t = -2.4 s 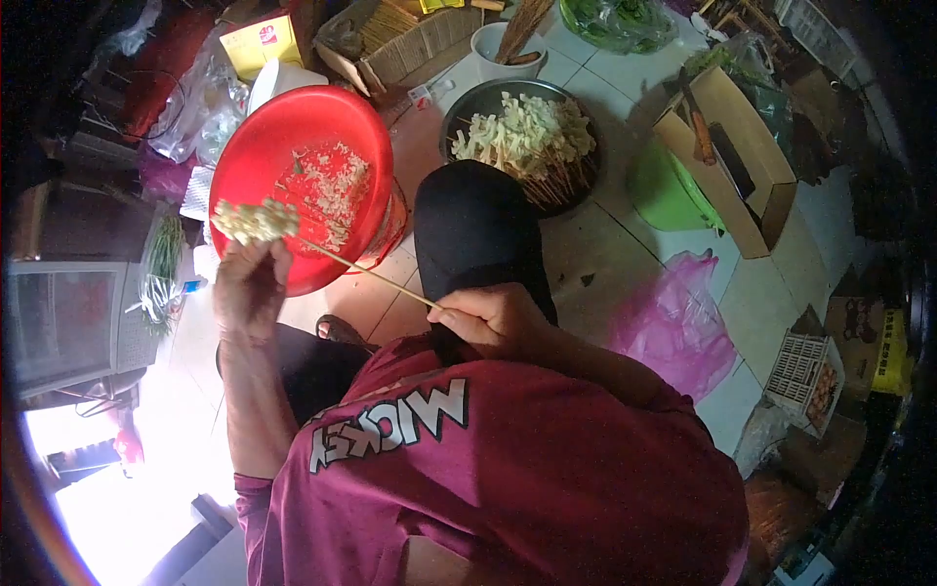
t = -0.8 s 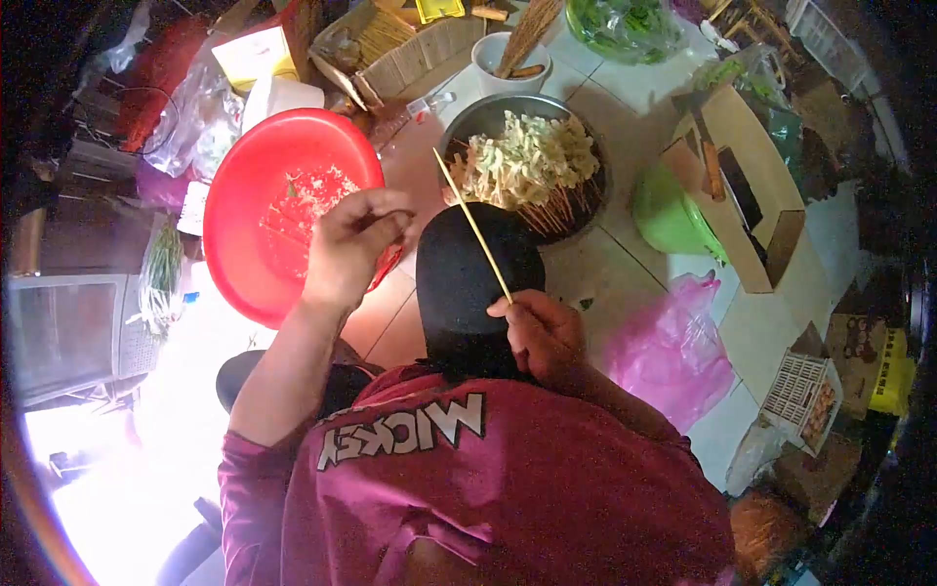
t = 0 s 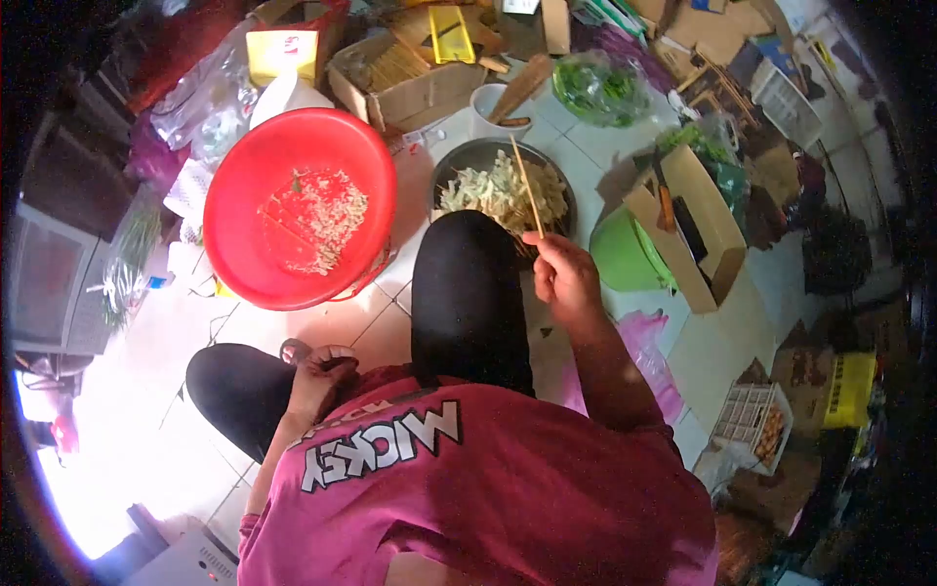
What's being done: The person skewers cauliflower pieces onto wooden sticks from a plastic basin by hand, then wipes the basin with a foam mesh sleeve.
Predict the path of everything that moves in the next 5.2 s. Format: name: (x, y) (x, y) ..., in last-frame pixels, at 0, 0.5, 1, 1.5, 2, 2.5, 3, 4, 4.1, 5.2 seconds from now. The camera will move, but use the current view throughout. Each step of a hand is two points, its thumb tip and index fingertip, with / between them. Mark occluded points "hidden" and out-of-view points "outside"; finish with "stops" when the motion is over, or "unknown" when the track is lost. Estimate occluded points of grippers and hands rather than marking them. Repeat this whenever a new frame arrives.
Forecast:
single bare wooden skewer: (527, 186) (423, 41) hidden hidden hidden hidden hidden hidden hidden hidden
left hand: (352, 364)/(351, 354) (365, 353)/(370, 344) (373, 356)/(377, 345) (303, 361)/(296, 340) (208, 390)/(146, 333) (173, 424)/(103, 365) (140, 445)/(75, 381) unknown
right hand: (544, 243)/(526, 239) (437, 45)/(435, 57) (377, 100)/(357, 99) (455, 499)/(390, 458) (803, 463)/(798, 451) (755, 460)/(749, 438) (688, 428)/(661, 364) (587, 224)/(481, 91) (526, 138)/(437, 47) (330, 259)/(338, 232)

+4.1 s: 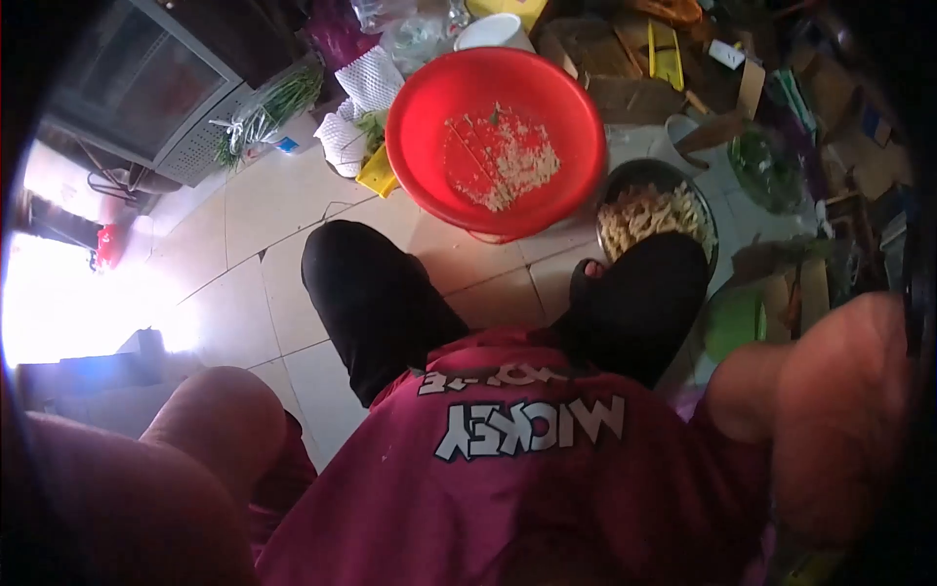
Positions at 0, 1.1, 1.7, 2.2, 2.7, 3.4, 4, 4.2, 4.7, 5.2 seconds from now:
red plastic basin: (495, 142) (489, 136) (486, 137) (460, 98) (354, 92) (334, 108) (338, 72) (401, 62) (499, 85) (508, 139)
pair of wooden skewers: (470, 148) (470, 148) (508, 158) (567, 30) (592, 75) (552, 76) (574, 98) (598, 100) hidden hidden
left hand: (172, 182)/(135, 46) (495, 241)/(505, 239) (503, 237)/(510, 228) (458, 142)/(464, 121) (300, 111)/(300, 108) (287, 141)/(288, 136) (287, 94)/(287, 89) (370, 55)/(363, 48) (490, 155)/(500, 125) (513, 220)/(526, 194)
right hand: (875, 242)/(853, 164) (497, 200)/(513, 180) (512, 168)/(518, 181) (593, 90)/(575, 96) (609, 128)/(592, 136) (580, 133)/(567, 145) (599, 148)/(583, 156) (616, 138)/(605, 143) (623, 108)/(620, 116) (585, 84)/(586, 91)

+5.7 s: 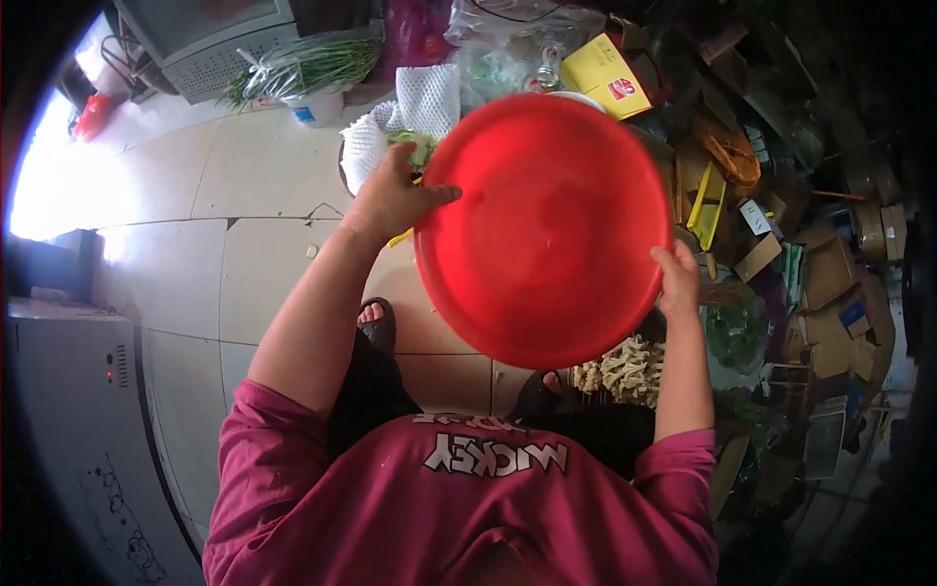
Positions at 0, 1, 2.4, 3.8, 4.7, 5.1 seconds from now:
red plastic basin: (543, 230) (313, 78) (357, 75) (525, 253) (548, 256) (531, 229)
white foam mesh sleeve: (427, 98) (427, 98) (426, 46) (561, 152) (507, 211) (581, 180)
left hand: (454, 192)/(416, 147) (282, 113)/(264, 106) (321, 116)/(306, 101) (437, 218)/(454, 172) (452, 238)/(468, 200) (434, 238)/(457, 189)
right hand: (654, 250)/(655, 240) (446, 117)/(473, 108) (467, 65)/(482, 58) (519, 142)/(528, 146) (503, 227)/(501, 213) (553, 200)/(565, 185)

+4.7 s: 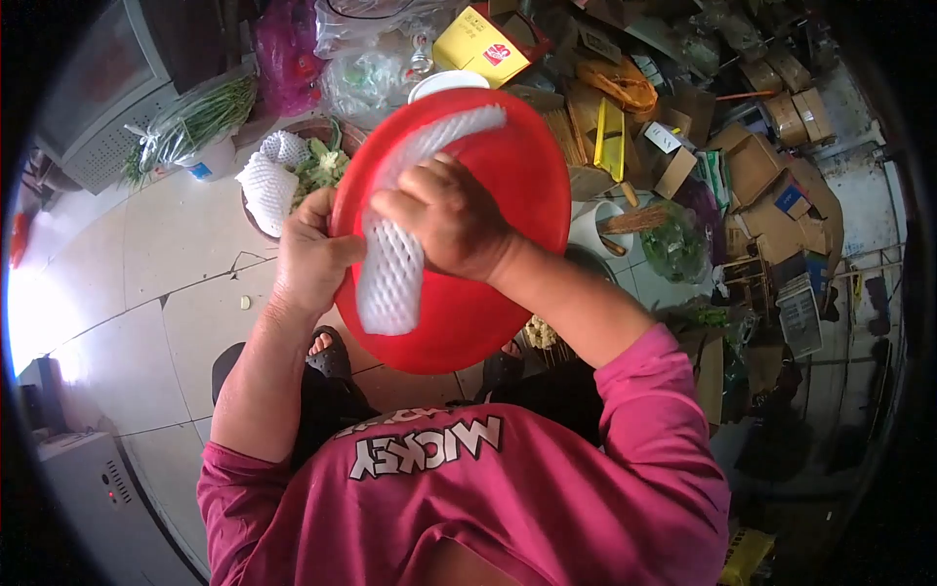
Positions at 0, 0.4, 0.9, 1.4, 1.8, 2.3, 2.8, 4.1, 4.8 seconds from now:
red plastic basin: (454, 234) (428, 215) (389, 173) (318, 139) (269, 103) (256, 120) (373, 161) (425, 206) (430, 206)
white foam mesh sleeve: (403, 205) (470, 153) (401, 160) (356, 172) (335, 151) (304, 121) (462, 125) (437, 175) (430, 256)
left hand: (359, 247)/(364, 207) (342, 253)/(350, 200) (303, 244)/(292, 224) (252, 225)/(241, 217) (241, 208)/(228, 201) (214, 195)/(206, 189) (297, 230)/(286, 212) (363, 213)/(363, 186) (363, 221)/(363, 196)
right hand: (402, 221)/(396, 209) (449, 180)/(457, 162) (396, 191)/(399, 169) (323, 219)/(333, 206) (276, 193)/(273, 190) (346, 128)/(344, 103) (471, 133)/(481, 124) (451, 182)/(460, 162) (425, 270)/(410, 253)

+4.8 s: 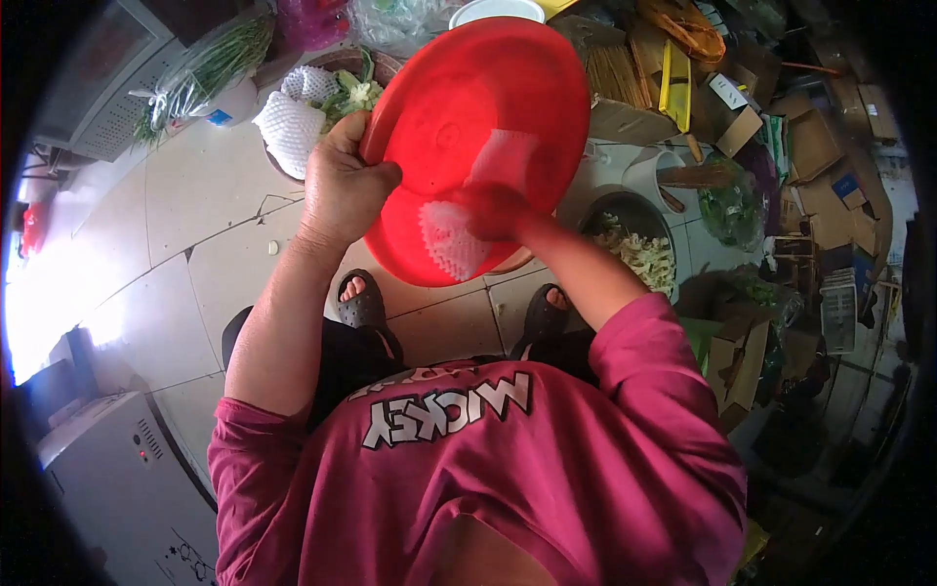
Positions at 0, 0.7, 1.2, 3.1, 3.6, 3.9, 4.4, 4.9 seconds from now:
red plastic basin: (476, 151) (476, 152) (475, 152) (345, 81) (444, 88) (483, 101) (501, 192) (505, 198)
white foam mesh sleeve: (474, 205) (460, 200) (471, 184) (457, 159) (457, 133) (426, 267) (468, 337) (449, 356)
left hand: (391, 169)/(391, 138) (391, 173)/(385, 149) (396, 174)/(391, 148) (245, 238)/(227, 227) (297, 229)/(279, 224) (334, 204)/(317, 165) (399, 240)/(397, 221) (464, 362)/(470, 334)
right hand: (468, 218)/(451, 198) (444, 218)/(446, 199) (418, 188)/(427, 173) (365, 143)/(361, 139) (473, 135)/(488, 122) (463, 301)/(456, 276) (521, 368)/(510, 336) (494, 366)/(491, 338)

